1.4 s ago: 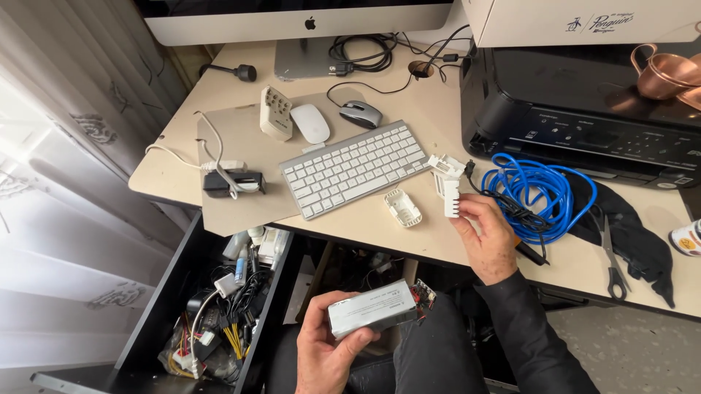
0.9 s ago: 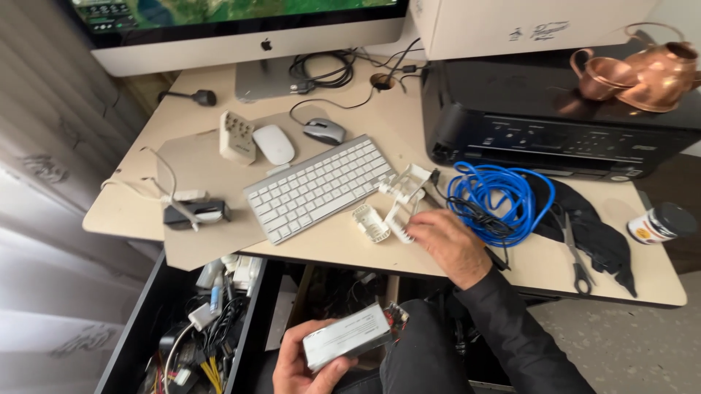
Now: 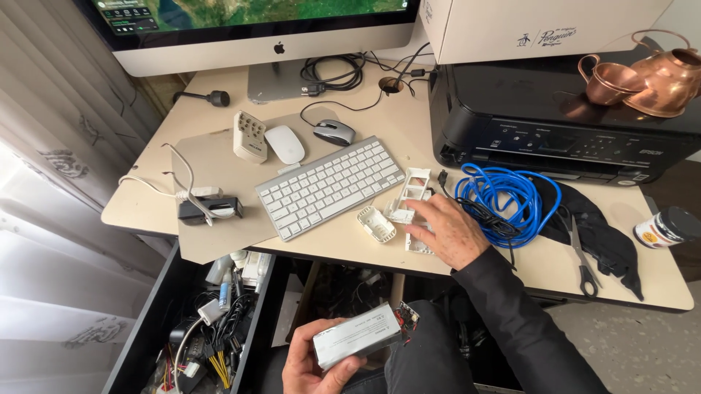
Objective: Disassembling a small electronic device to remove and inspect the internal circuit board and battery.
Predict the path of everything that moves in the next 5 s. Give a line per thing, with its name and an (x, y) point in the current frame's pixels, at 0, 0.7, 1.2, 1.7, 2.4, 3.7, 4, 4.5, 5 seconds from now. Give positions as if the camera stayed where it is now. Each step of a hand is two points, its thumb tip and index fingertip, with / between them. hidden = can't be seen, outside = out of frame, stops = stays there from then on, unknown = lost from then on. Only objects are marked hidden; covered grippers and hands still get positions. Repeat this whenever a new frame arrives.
silver battery pack with attached circuit board: (359, 336) (362, 337) (359, 342) (363, 345) (347, 328) (368, 342) (372, 335) (355, 341) (355, 348)
white plastic ladder-like frame: (411, 195) (444, 219) (446, 185) (407, 194) stops
left hand: (358, 361)/(339, 324) (364, 361)/(342, 326) (361, 369)/(338, 330) (362, 372)/(341, 333) (342, 352)/(326, 322) (366, 355)/(355, 315) (365, 355)/(361, 310) (352, 353)/(364, 317) (348, 338)/(375, 336)
right hand: (408, 230)/(407, 203) (448, 226)/(447, 229) (455, 230)/(452, 223) (435, 227)/(433, 222) (412, 331)/(394, 260) (374, 368)/(389, 300) (368, 360)/(377, 290) (352, 349)/(365, 270) (382, 313)/(371, 275)

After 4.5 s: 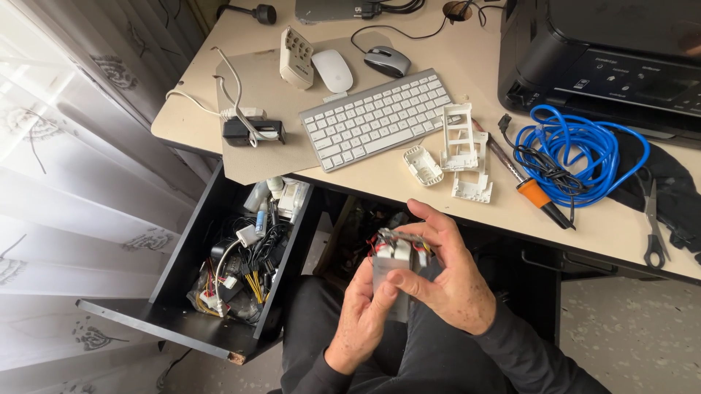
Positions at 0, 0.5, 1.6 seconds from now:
left hand: (392, 282)/(404, 252) (386, 268)/(412, 272) (384, 270)/(422, 265)
right hand: (391, 278)/(411, 205) (422, 251)/(415, 213) (426, 241)/(406, 221)

